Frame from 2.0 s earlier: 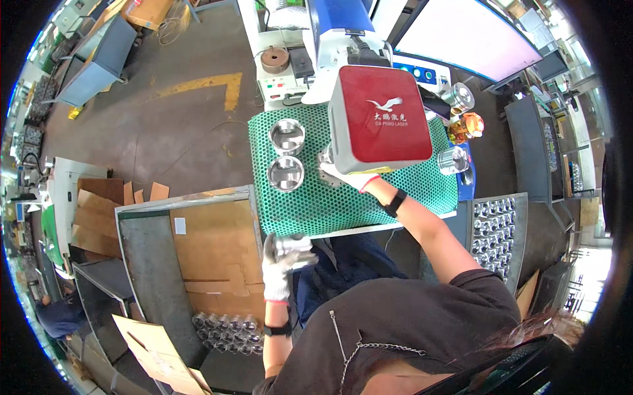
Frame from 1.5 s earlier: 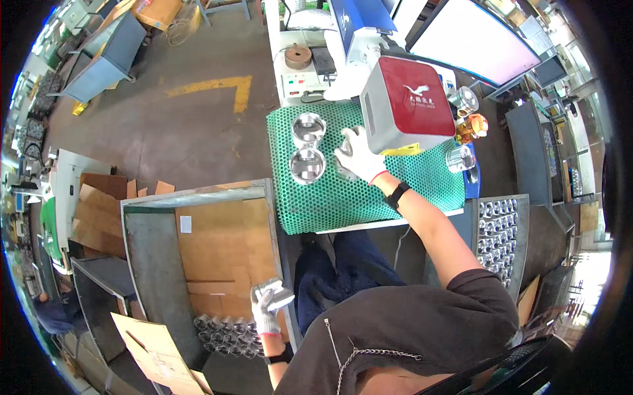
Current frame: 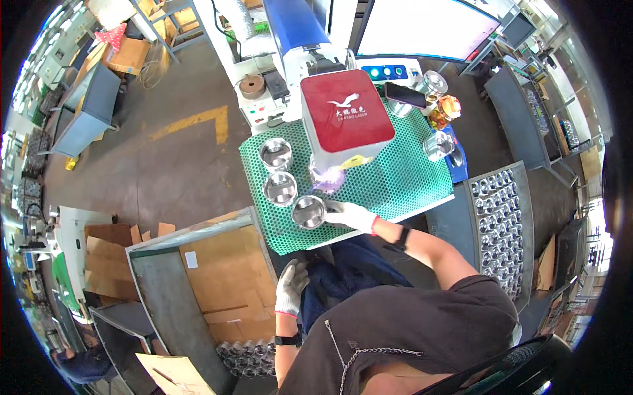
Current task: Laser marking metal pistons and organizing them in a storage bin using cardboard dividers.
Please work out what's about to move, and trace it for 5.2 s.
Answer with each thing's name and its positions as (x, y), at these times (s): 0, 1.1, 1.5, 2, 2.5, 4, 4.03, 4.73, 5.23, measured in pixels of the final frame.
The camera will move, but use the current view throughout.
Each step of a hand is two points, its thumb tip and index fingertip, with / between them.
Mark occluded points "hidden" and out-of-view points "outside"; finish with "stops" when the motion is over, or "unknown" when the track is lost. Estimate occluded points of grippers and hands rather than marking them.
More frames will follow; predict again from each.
shiny metal piston: (325, 173) (325, 173) (325, 173) (291, 230) (262, 277) (328, 260) (325, 260) (287, 236) (301, 241)
shiny metal piston: (310, 211) (307, 215) (307, 215) (307, 215) (307, 215) (307, 215) (307, 215) (316, 204) (323, 206)
shiny metal piston: (438, 146) (306, 269) (346, 226) (394, 197) (314, 170) (322, 168) stops
shiny metal piston: (280, 188) (280, 188) (280, 188) (280, 188) (280, 188) (280, 188) (280, 188) (274, 193) (283, 208)
left hand: (290, 268)/(295, 261) (278, 263)/(290, 247) (336, 227)/(345, 224) (320, 168)/(310, 158) (260, 281)/(239, 264) (305, 251)/(321, 243) (303, 249)/(318, 241) (253, 255)/(272, 253) (250, 216)/(249, 209)
right hand: (328, 216)/(327, 203) (328, 258)/(316, 249) (353, 234)/(340, 203) (396, 177)/(389, 179) (312, 184)/(311, 158) (334, 257)/(325, 235) (329, 254)/(315, 229) (300, 222)/(291, 193) (302, 227)/(296, 215)

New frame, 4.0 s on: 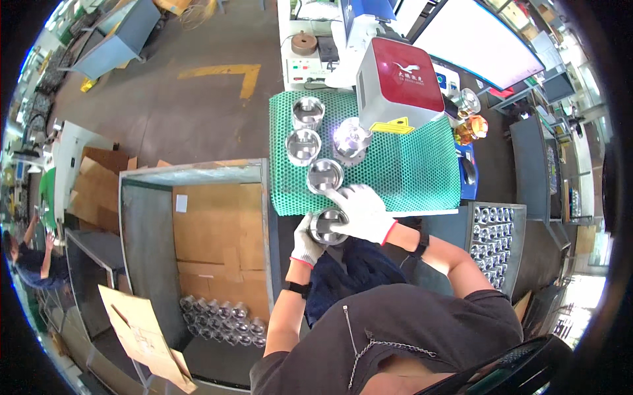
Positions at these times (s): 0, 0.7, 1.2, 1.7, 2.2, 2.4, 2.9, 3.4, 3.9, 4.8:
shiny metal piston: (329, 227) (301, 194) (312, 204) (391, 236) (321, 276) (277, 308) (261, 305) (278, 299) (280, 310) (275, 313)
shiny metal piston: (324, 177) (334, 170) (341, 172) (390, 193) (288, 258) (241, 304) (226, 305) (246, 299) (251, 308) (190, 293)
shiny metal piston: (308, 113) (308, 113) (308, 113) (300, 127) (252, 340) (254, 364) (257, 341) (281, 320) (288, 318) (278, 326)
shiny metal piston: (303, 146) (303, 146) (306, 164) (360, 210) (281, 272) (244, 307) (239, 309) (259, 304) (261, 308) (258, 313)
left hand: (308, 212)/(325, 210) (254, 205)/(274, 209) (268, 161)/(268, 155) (313, 136)/(308, 135) (250, 334)/(249, 333) (256, 358)/(256, 354) (268, 343)/(267, 341) (292, 321)/(291, 319) (288, 316)/(290, 315) (249, 381)/(236, 390)
right hand: (337, 222)/(330, 193) (314, 185)/(314, 153) (314, 190)/(311, 176) (385, 223)/(375, 212) (314, 263)/(298, 257) (271, 298)/(257, 292) (252, 300)/(250, 298) (269, 296)/(268, 295) (274, 302)/(270, 302) (209, 281)/(208, 276)

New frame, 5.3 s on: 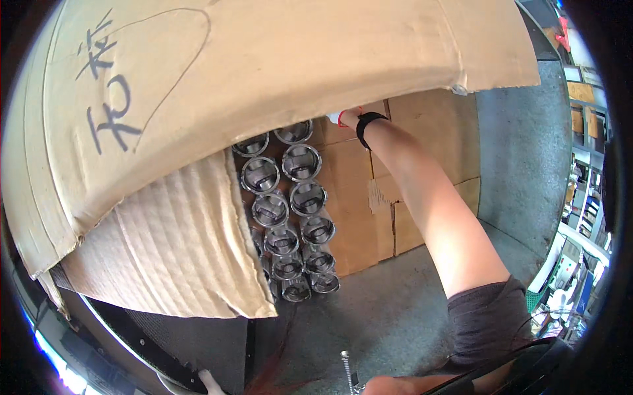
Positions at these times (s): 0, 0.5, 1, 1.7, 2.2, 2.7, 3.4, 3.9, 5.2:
shiny metal piston: (376, 125) (384, 133) (395, 144) hidden hidden hidden hidden hidden hidden
bunch of metal pistons: hidden hidden hidden hidden outside outside outside outside (525, 322)
left hand: (200, 371)/(158, 370) (209, 356)/(161, 348) (204, 331)/(160, 313) (434, 373)/(441, 360) (422, 385)/(424, 377) (433, 377)/(435, 369) outside/(410, 394) (401, 379)/(403, 370) (498, 318)/(517, 293)
right hand: (323, 102)/(320, 94) (366, 292)/(363, 283) (394, 385)/(395, 365) outside outside outside outside outside (518, 324)/(520, 321)

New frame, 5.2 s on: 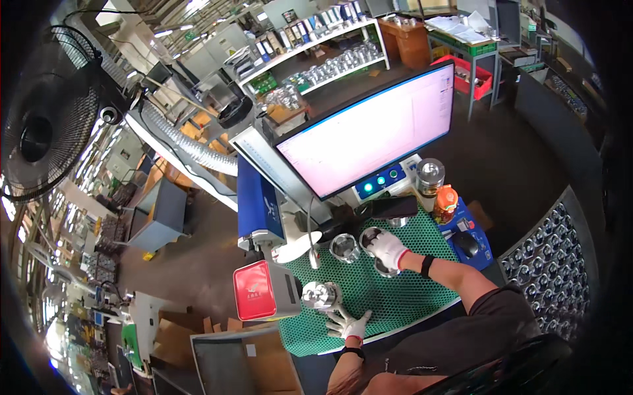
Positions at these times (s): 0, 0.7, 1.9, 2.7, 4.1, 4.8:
bunch of metal pistons: (369, 250) (381, 266) stops
gray metal cart of pistons: (549, 272) (549, 272) (552, 312) (564, 327) (561, 314) (553, 302)
left hand: (371, 311)/(335, 306) (365, 345)/(350, 334) (502, 339)/(494, 345) (504, 334)/(496, 340) (504, 343)/(495, 348) (504, 344)/(497, 353)
right hand: (380, 255)/(375, 251) outside unknown

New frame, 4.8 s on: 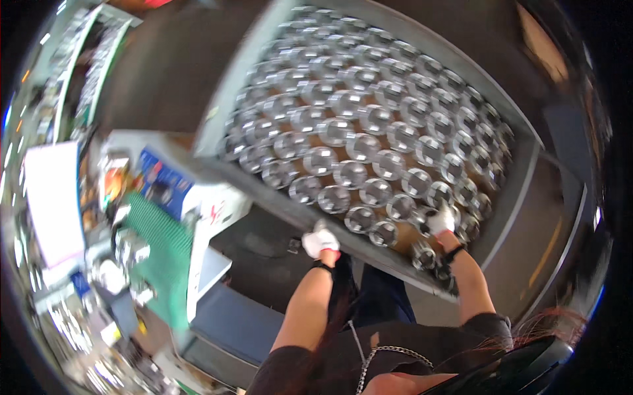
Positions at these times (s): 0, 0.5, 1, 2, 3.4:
bunch of metal pistons: (435, 209) (447, 247) (209, 264) (153, 219) (153, 219)
left hand: (328, 214)/(331, 225) (292, 261)/(299, 254) (243, 321)/(246, 317) (252, 317)/(255, 314) (290, 300)/(292, 298)
right hand: (437, 217)/(447, 202) (446, 244)/(447, 217) (217, 262)/(208, 262) (290, 271)/(287, 263) (429, 194)/(437, 173)

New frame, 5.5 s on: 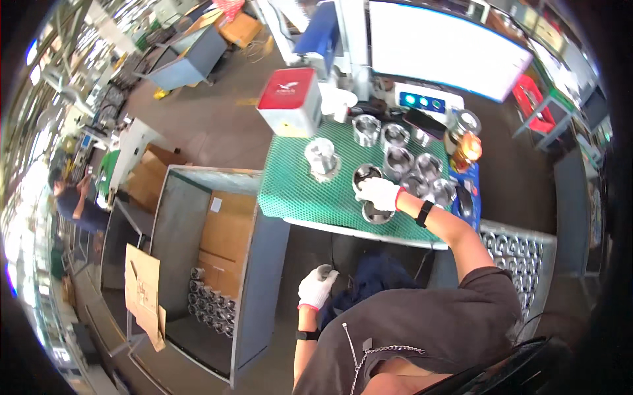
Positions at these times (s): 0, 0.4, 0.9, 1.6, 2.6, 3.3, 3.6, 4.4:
shiny metal piston: (320, 156) (320, 156) (320, 156) hidden (237, 241) (241, 226) (258, 221) (268, 217)
shiny metal piston: (377, 209) (370, 188) (322, 214) (302, 197) (318, 156) stops
shiny metal piston: (367, 179) (357, 163) stops
left hand: (333, 275)/(327, 271) (286, 272)/(284, 271) (258, 223)/(267, 223) (299, 191)/(313, 200) (239, 241)/(237, 234) (245, 232)/(244, 220) (267, 232)/(261, 210) (234, 207)/(247, 207)
right hand: (370, 203)/(359, 201) (375, 200)/(374, 190) (326, 220)/(331, 216) (301, 197)/(315, 187) (311, 167)/(323, 146) (305, 172)/(315, 156) (305, 225)/(309, 222) (278, 211)/(277, 216)

